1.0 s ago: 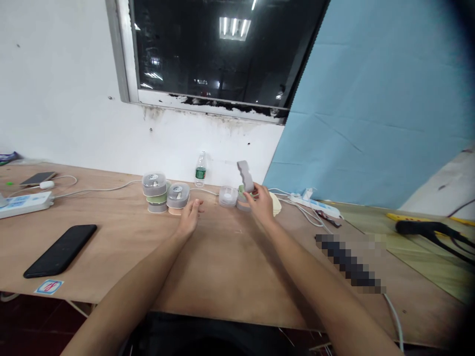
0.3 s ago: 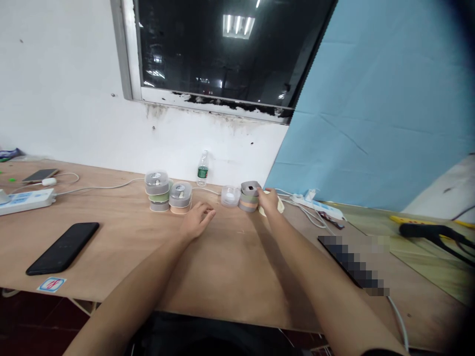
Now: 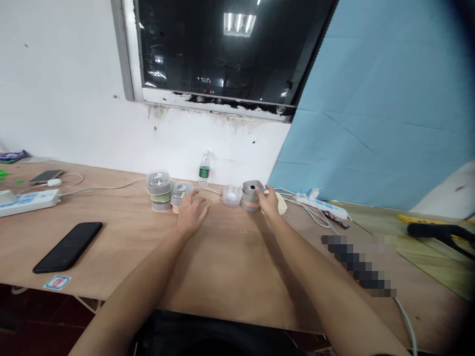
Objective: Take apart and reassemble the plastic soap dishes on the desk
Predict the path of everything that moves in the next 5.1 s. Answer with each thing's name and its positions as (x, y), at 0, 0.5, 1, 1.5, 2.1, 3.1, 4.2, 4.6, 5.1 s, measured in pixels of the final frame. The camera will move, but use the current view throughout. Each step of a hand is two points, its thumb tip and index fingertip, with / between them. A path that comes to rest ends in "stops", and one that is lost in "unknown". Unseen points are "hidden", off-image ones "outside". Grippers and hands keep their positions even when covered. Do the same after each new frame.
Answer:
grey soap dish shell: (181, 194) (186, 196) (221, 217) (221, 225) (217, 227) (221, 223) (214, 202) (203, 196) (212, 202)
clear soap dish lid: (182, 188) (186, 191) (222, 212) (222, 218) (216, 212) (230, 192) stops
cream soap dish base: hidden hidden hidden hidden (217, 239) (223, 235) (220, 205) (243, 189) (288, 193)
left hand: (207, 206)/(205, 200) (193, 206)/(191, 193) (222, 228)/(224, 214) (222, 223)/(222, 215) (201, 198)/(203, 195) (226, 243)/(222, 218) (211, 207)/(212, 200) (202, 202)/(203, 198) (212, 212)/(211, 203)
right hand: (258, 189)/(265, 186) (245, 212)/(244, 207) (236, 218)/(233, 213) (233, 222)/(230, 213) (233, 219)/(226, 212) (234, 195)/(232, 193) (215, 224)/(215, 226) (242, 209)/(240, 209) (287, 201)/(289, 204)

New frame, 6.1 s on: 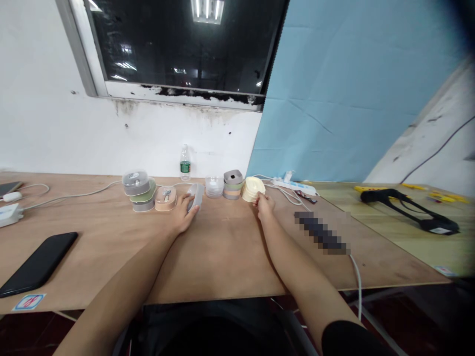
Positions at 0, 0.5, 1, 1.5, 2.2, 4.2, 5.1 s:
grey soap dish shell: (195, 196) (196, 196) (198, 198) (215, 177) (230, 176) stops
peach soap dish shell: (165, 200) (165, 200) (165, 200) (172, 200) (181, 200) (196, 203) (194, 200)
clear soap dish lid: (165, 193) (165, 193) (165, 193) (172, 194) (182, 196) (195, 182) (212, 182)
left hand: (196, 206)/(194, 197) (195, 206)/(195, 198) (197, 208)/(196, 193) (187, 203)/(180, 194) (195, 208)/(192, 200) (202, 207)/(196, 192) (198, 205)/(194, 202)

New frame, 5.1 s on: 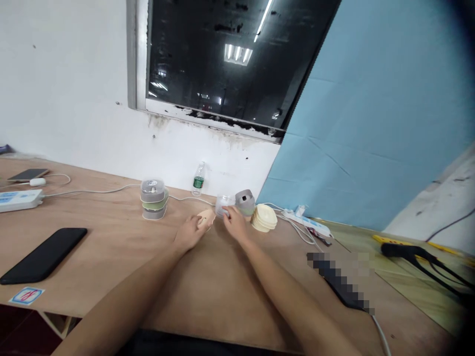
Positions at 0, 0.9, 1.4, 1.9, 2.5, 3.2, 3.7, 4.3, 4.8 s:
peach soap dish shell: (206, 219) (205, 216) (205, 214) (200, 208) (202, 210) (204, 211) (204, 211) (215, 215) (242, 184)
cream soap dish base: hidden (211, 254) (205, 270) (227, 224) (282, 205) (268, 210) stops
right hand: (225, 215)/(221, 208) (214, 234)/(215, 218) (205, 249)/(200, 244) (236, 233)/(235, 235) (280, 217)/(284, 217) (267, 220)/(267, 214) (264, 221)/(267, 214) (211, 240)/(206, 234) (244, 195)/(239, 191)

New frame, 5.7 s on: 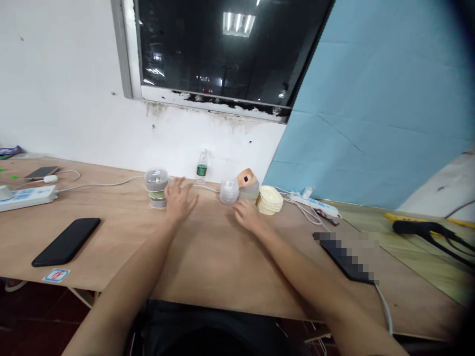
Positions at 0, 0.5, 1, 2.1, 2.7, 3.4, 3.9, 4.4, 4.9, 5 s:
grey soap dish shell: (156, 181) (159, 181) (220, 216) (220, 222) (220, 222) (221, 220) (218, 207) stops
clear soap dish lid: (156, 175) (159, 175) (221, 210) (218, 211) (225, 172) (230, 188) stops
cream soap dish base: hidden hidden (222, 228) (220, 233) (220, 233) (223, 229) (220, 213) (218, 214) stops
left hand: (198, 196)/(193, 185) (168, 188)/(155, 177) (218, 227)/(217, 208) (206, 204)/(200, 191) (206, 203)/(205, 198) (221, 233)/(218, 215) (210, 205)/(207, 212) (209, 202)/(210, 211) stops
right hand: (237, 209)/(232, 208) (232, 222)/(228, 223) (236, 214)/(234, 207) (228, 201)/(226, 207) (232, 189)/(231, 188) (233, 196)/(232, 190) (232, 214)/(231, 207) (234, 214)/(235, 216) stops

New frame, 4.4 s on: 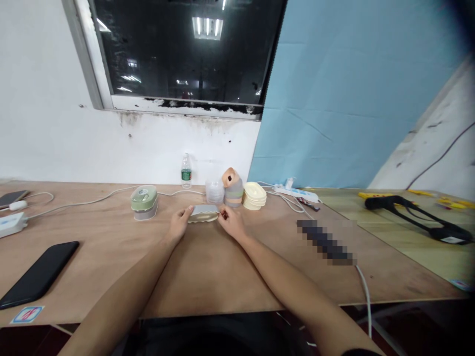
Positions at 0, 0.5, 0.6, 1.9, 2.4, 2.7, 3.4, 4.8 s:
grey soap dish shell: (203, 211) (204, 212) (203, 213) (202, 209) (189, 208) (189, 206) (191, 206) (181, 203)
cream soap dish base: (203, 218) (204, 220) (203, 221) (204, 217) (214, 208) (217, 204) (213, 215) (213, 216)
right hand: (220, 215)/(221, 216) (223, 215)/(222, 217) (222, 215)/(221, 217) (221, 215)/(219, 212) (227, 211)/(225, 206) (228, 212)/(228, 209) (226, 215)/(224, 214) (229, 221)/(223, 213)

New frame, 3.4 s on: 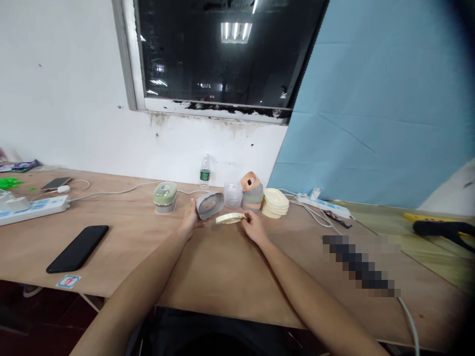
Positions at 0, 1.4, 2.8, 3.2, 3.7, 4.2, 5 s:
grey soap dish shell: (209, 206) (201, 202) (207, 202) (216, 203) (235, 175) (239, 177) (245, 180)
cream soap dish base: (231, 218) (229, 218) (272, 196) (265, 200) stops
left hand: (193, 199)/(205, 205) (206, 203)/(206, 205) (212, 211)/(209, 208) (219, 220)/(217, 207) (213, 214)/(209, 203) (215, 216)/(212, 206) (215, 217)/(213, 208)
right hand: (243, 219)/(241, 218) (246, 226)/(240, 216) (269, 198)/(272, 197) (221, 218)/(219, 216) (235, 182)/(235, 182) unknown

